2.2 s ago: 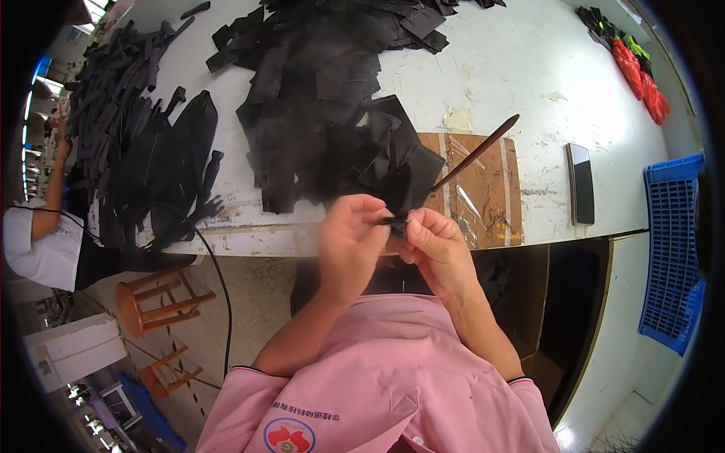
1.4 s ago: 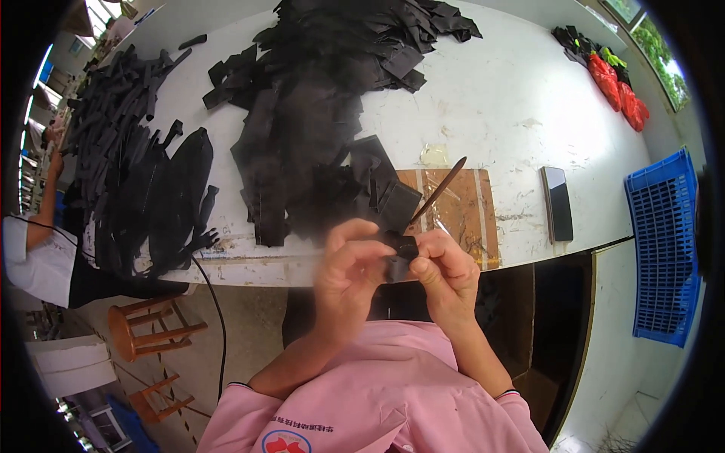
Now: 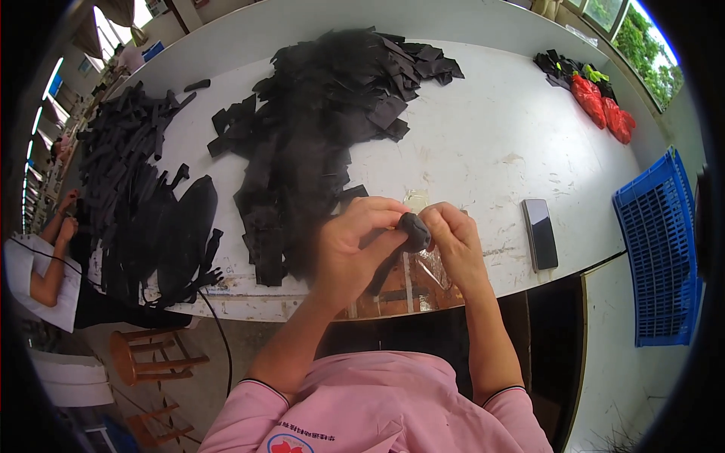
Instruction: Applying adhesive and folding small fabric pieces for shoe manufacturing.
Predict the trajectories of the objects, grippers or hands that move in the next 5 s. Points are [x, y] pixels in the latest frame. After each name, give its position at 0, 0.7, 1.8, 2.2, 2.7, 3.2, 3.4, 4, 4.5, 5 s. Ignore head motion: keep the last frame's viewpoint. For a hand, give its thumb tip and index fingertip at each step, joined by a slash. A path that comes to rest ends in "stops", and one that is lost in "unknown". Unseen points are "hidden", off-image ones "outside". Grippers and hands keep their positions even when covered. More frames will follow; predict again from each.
black fabric piece: [413, 231] [417, 233] [559, 224] hidden hidden hidden hidden hidden hidden hidden
black fabric piece: [384, 272] [384, 272] [384, 272] [380, 252] [372, 288] [365, 284] [368, 285] [350, 285] [355, 293] [357, 323]
left hand: [396, 230]/[394, 203] [428, 249]/[422, 239] [356, 290]/[369, 273] [368, 290]/[368, 285] [364, 291]/[370, 284] [361, 297]/[362, 289] [357, 297]/[362, 294] [362, 304]/[363, 300] [358, 302]/[355, 284] [372, 329]/[382, 300]
right hand: [420, 218]/[417, 233] [402, 256]/[403, 253] [542, 240]/[510, 271] [483, 330]/[473, 340] [376, 304]/[384, 283] [383, 304]/[388, 292] [386, 307]/[387, 294] [369, 305]/[372, 291] [375, 299]/[376, 296] [385, 292]/[384, 299]

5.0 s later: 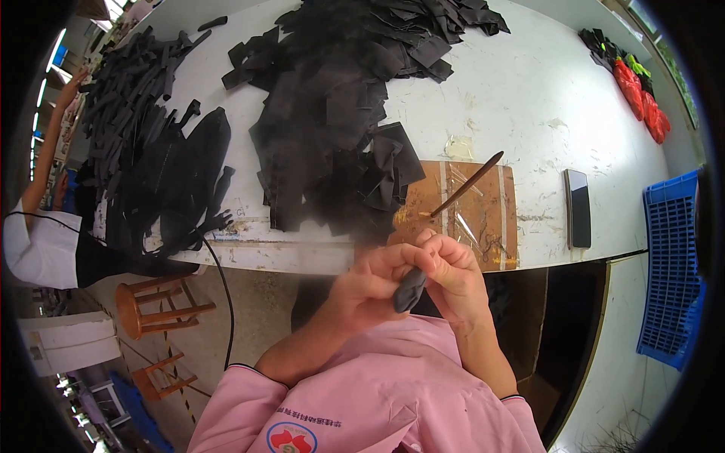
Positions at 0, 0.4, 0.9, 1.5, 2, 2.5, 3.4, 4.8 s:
black fabric piece: [409, 289] [454, 226] [469, 149] [458, 162] [450, 172] [472, 181] [462, 170] [466, 181]
left hand: [410, 292]/[426, 258] [443, 245]/[448, 228] [449, 127]/[482, 111] [426, 153]/[443, 134] [424, 150]/[442, 135] [461, 170]/[463, 149] [446, 175]/[435, 170] [481, 198]/[479, 188]
right hand: [428, 249]/[425, 257] [458, 238]/[467, 232] [505, 126]/[495, 161] [475, 148]/[467, 175] [469, 149]/[466, 176] [486, 151]/[475, 171] [455, 196]/[483, 201] [447, 210]/[452, 203]

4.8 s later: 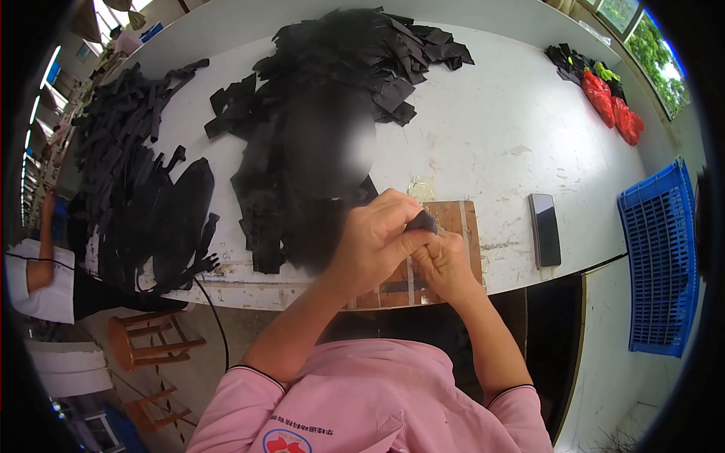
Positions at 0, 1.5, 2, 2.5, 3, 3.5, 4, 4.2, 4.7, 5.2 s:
black fabric piece: [421, 223] [407, 195] [499, 321] hidden hidden hidden hidden hidden hidden hidden
black fabric piece: [359, 190] [359, 190] [359, 188] [381, 259] [382, 261] [386, 263] [404, 267] [402, 266] [418, 236] [413, 209]
left hand: [431, 241]/[429, 231] [380, 210]/[380, 201] [379, 217]/[378, 215] [374, 259]/[374, 263] [376, 265]/[363, 251] [370, 277]/[366, 264] [394, 288]/[390, 279] [390, 273]/[387, 262] [383, 211]/[427, 181] [385, 197]/[400, 183]
right hand: [406, 249]/[412, 242] [417, 226]/[438, 235] [487, 329]/[476, 338] [376, 286]/[389, 265] [399, 268]/[398, 259] [390, 272]/[391, 281] [405, 272]/[409, 275] [409, 268]/[415, 277] [449, 196]/[444, 231] [429, 196]/[425, 222]

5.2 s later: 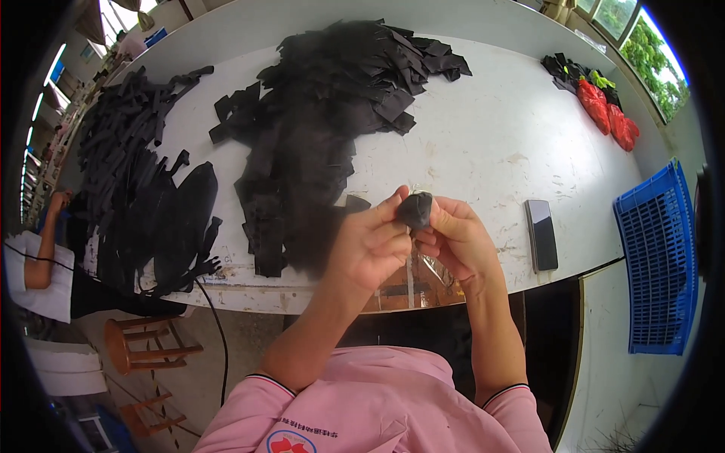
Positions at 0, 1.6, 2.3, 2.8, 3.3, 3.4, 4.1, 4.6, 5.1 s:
black fabric piece: [415, 211] [416, 224] [417, 221] [411, 216] [434, 222] [433, 226] [436, 232] [434, 227] [401, 221]
left hand: [389, 200]/[403, 187] [405, 231]/[407, 222] [403, 228]/[406, 224] [396, 221]/[393, 224] [415, 225]/[410, 221] [418, 229]/[413, 222] [433, 236]/[433, 234] [434, 234]/[442, 227] [368, 201]/[391, 197]
right hand: [430, 200]/[425, 224] [412, 244]/[430, 243] [408, 241]/[428, 246] [404, 241]/[426, 245] [419, 238]/[427, 243] [421, 241]/[423, 240] [417, 250]/[418, 242] [416, 250]/[416, 236] [408, 246]/[431, 246]

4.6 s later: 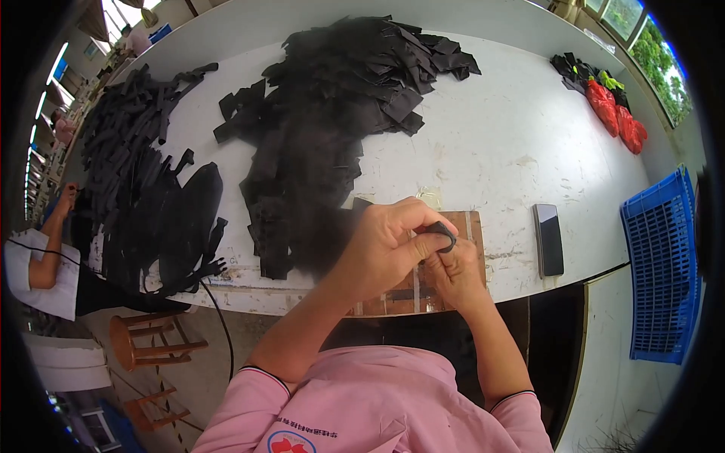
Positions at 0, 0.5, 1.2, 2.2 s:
black fabric piece: [439, 236] [406, 232] [570, 171] hidden
black fabric piece: hidden hidden [370, 245] [366, 287]
left hand: [439, 244]/[447, 237] [372, 214]/[395, 208] [363, 228]/[363, 219] [354, 252]/[369, 254]
right hand: [421, 257]/[421, 243] [413, 254]/[436, 253] [512, 214]/[493, 228] [387, 300]/[376, 272]

